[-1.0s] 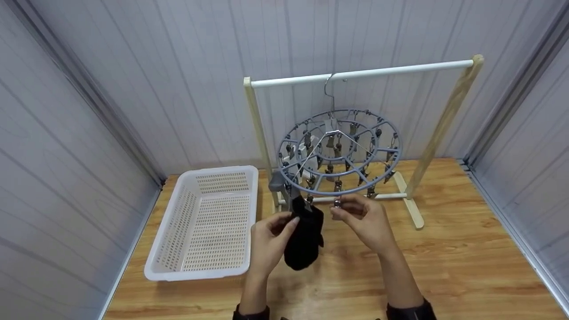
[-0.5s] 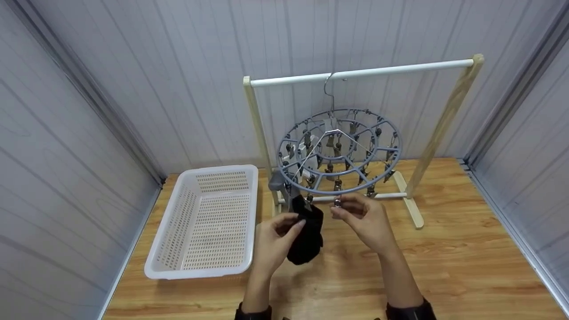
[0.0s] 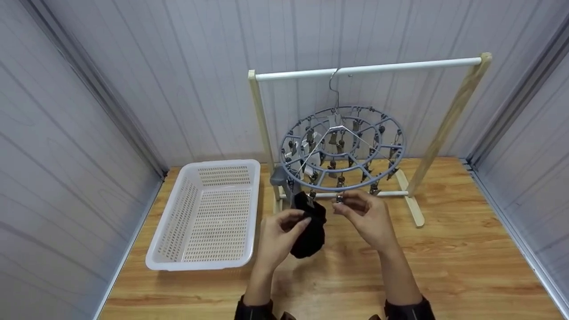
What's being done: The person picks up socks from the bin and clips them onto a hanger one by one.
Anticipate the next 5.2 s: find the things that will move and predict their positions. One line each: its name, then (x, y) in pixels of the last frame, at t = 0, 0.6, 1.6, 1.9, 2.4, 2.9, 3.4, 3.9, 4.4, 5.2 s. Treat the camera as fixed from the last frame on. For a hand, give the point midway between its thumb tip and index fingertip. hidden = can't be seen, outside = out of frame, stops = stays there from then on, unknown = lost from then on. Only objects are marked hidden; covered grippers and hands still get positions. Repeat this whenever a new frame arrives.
black sock: (309, 236) (313, 235) (309, 236) (308, 233) (313, 234) (315, 233) (317, 234) (317, 234) (318, 236) (331, 232)
left hand: (306, 216) (308, 214) (308, 211) (308, 212) (310, 212) (309, 210) (311, 211) (311, 210) (312, 210) (287, 202)

